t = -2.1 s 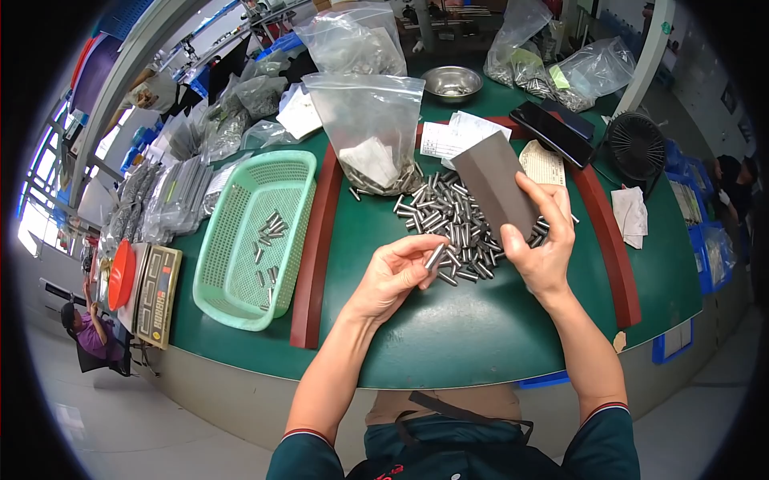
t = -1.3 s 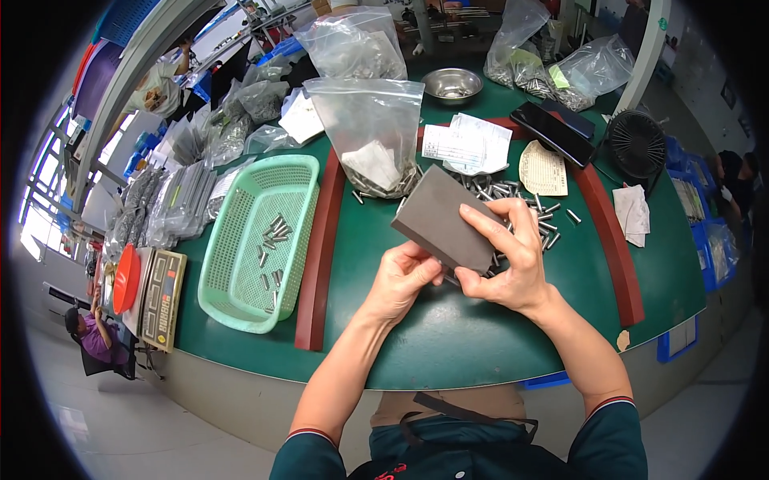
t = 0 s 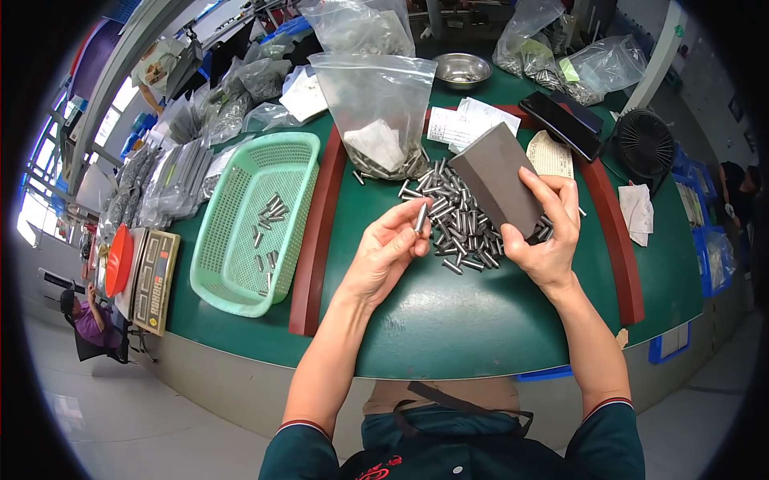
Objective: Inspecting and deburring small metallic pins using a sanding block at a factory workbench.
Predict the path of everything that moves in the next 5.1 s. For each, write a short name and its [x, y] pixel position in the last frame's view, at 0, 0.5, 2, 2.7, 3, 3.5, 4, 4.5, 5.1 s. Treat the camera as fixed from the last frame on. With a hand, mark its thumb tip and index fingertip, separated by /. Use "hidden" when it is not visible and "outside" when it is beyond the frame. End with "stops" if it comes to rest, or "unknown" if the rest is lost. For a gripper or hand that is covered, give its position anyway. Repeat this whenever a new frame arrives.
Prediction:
gray-brown sanding block: [497, 179] [471, 204] [517, 168] [479, 195] [455, 202] [511, 170] [476, 198] [454, 196] [502, 175]
small metal pin: [422, 218] [421, 221] [445, 235] [426, 223] [442, 245] [420, 219] [414, 217] [420, 219] [426, 222]
left hand: [411, 230]/[426, 200] [413, 233]/[424, 207] [442, 253]/[450, 220] [421, 239]/[430, 209] [438, 251]/[445, 232] [409, 235]/[427, 203] [399, 229]/[421, 202] [438, 238]/[448, 221] [410, 233]/[434, 207]
right hand: [503, 233]/[521, 173] [484, 253]/[489, 194] [515, 211]/[535, 160] [488, 250]/[498, 188] [471, 258]/[472, 197] [510, 222]/[532, 166] [485, 251]/[496, 188] [465, 255]/[474, 191] [504, 223]/[523, 169]

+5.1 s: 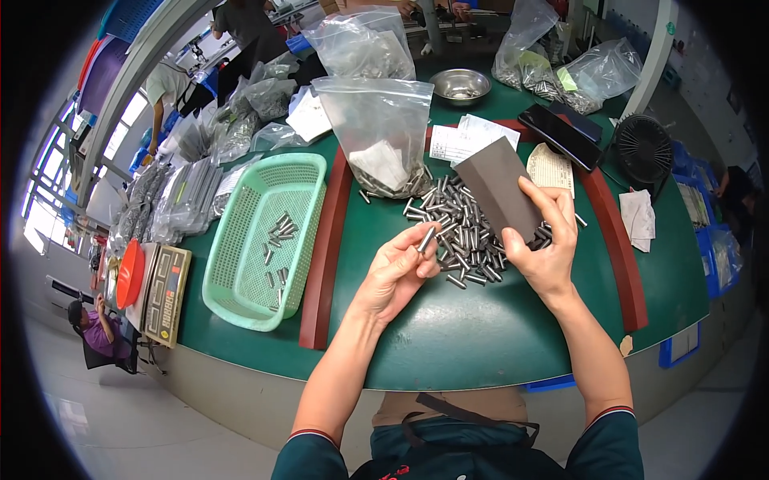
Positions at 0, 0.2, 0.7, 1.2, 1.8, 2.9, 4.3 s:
gray-brown sanding block: [499, 191] [483, 202] [450, 216] [514, 182] [512, 189] hidden [432, 250]
left hand: [411, 251]/[434, 225] [407, 248]/[432, 224] [430, 254]/[444, 240] [420, 250]/[437, 225] [412, 244]/[428, 224] [414, 242]/[433, 231] [406, 237]/[424, 239]
right hand: [502, 238]/[518, 185] [490, 252]/[504, 196] [466, 271]/[468, 213] [512, 229]/[533, 177] [512, 237]/[526, 182] unknown

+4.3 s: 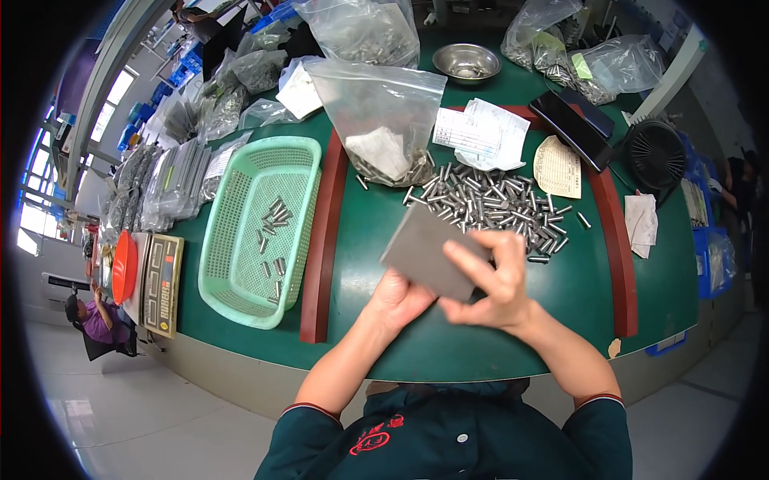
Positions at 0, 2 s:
left hand: [406, 235]/[425, 236] [400, 251]/[422, 250]
right hand: [448, 295]/[449, 246] [435, 286]/[454, 234]

